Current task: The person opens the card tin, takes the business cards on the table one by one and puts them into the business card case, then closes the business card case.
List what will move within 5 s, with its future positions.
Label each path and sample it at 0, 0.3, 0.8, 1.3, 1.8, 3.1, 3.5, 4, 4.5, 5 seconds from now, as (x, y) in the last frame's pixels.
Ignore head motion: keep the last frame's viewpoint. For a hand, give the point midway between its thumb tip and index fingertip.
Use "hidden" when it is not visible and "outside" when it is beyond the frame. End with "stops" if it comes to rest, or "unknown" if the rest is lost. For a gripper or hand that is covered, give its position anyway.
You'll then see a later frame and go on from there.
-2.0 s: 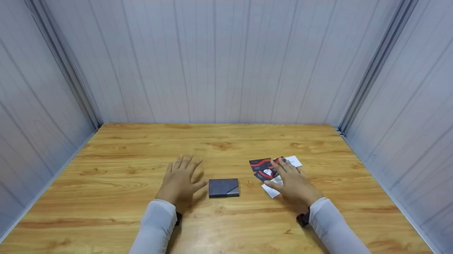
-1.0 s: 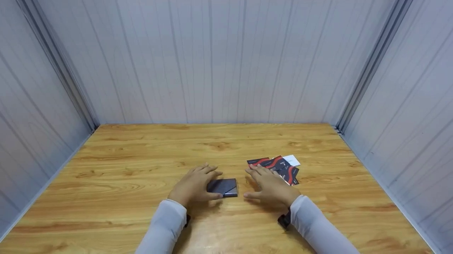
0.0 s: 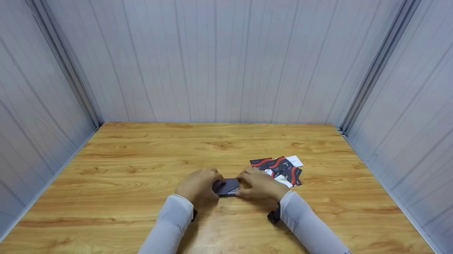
left hand: (217, 189) (217, 189) (217, 189) (218, 189) (220, 187) (213, 171) (213, 167) (215, 167) (216, 174) (215, 179)

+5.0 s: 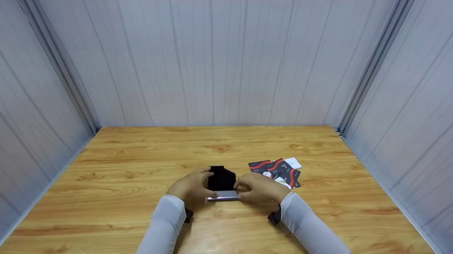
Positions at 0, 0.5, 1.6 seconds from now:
right hand: (233, 192) (233, 192) (265, 157)

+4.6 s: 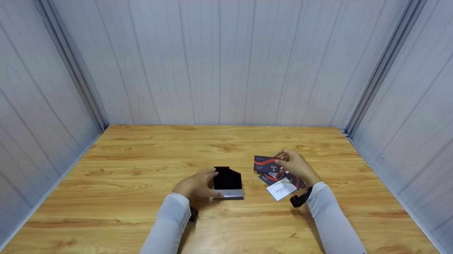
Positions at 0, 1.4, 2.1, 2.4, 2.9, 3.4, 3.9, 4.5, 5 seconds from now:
black business card with red wave: (268, 164) (229, 178) (229, 183) (228, 185) stops
right hand: (272, 158) (235, 170) (233, 176) (233, 178) (233, 182) (232, 185) (234, 185) (250, 170) (262, 163)

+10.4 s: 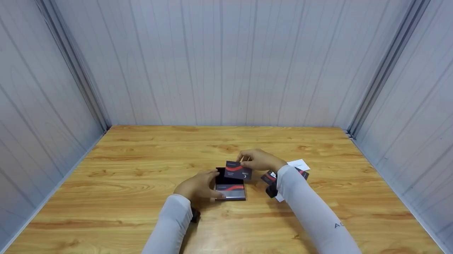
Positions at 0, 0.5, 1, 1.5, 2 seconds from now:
black business card with red wave: (238, 171) (231, 175) (230, 178) (229, 182) (228, 187)
right hand: (236, 162) (229, 167) (229, 171) (229, 176) (229, 183)

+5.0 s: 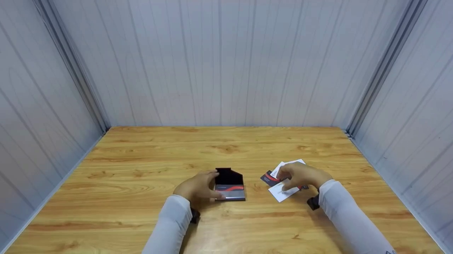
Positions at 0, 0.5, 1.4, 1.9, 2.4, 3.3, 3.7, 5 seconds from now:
white business card: (282, 191) (281, 190) (283, 189) (284, 188) (281, 185) (260, 177) (246, 175) (230, 180)
right hand: (279, 184) (282, 188) (283, 186) (281, 184) (278, 177) (259, 169) (245, 168) (230, 172)

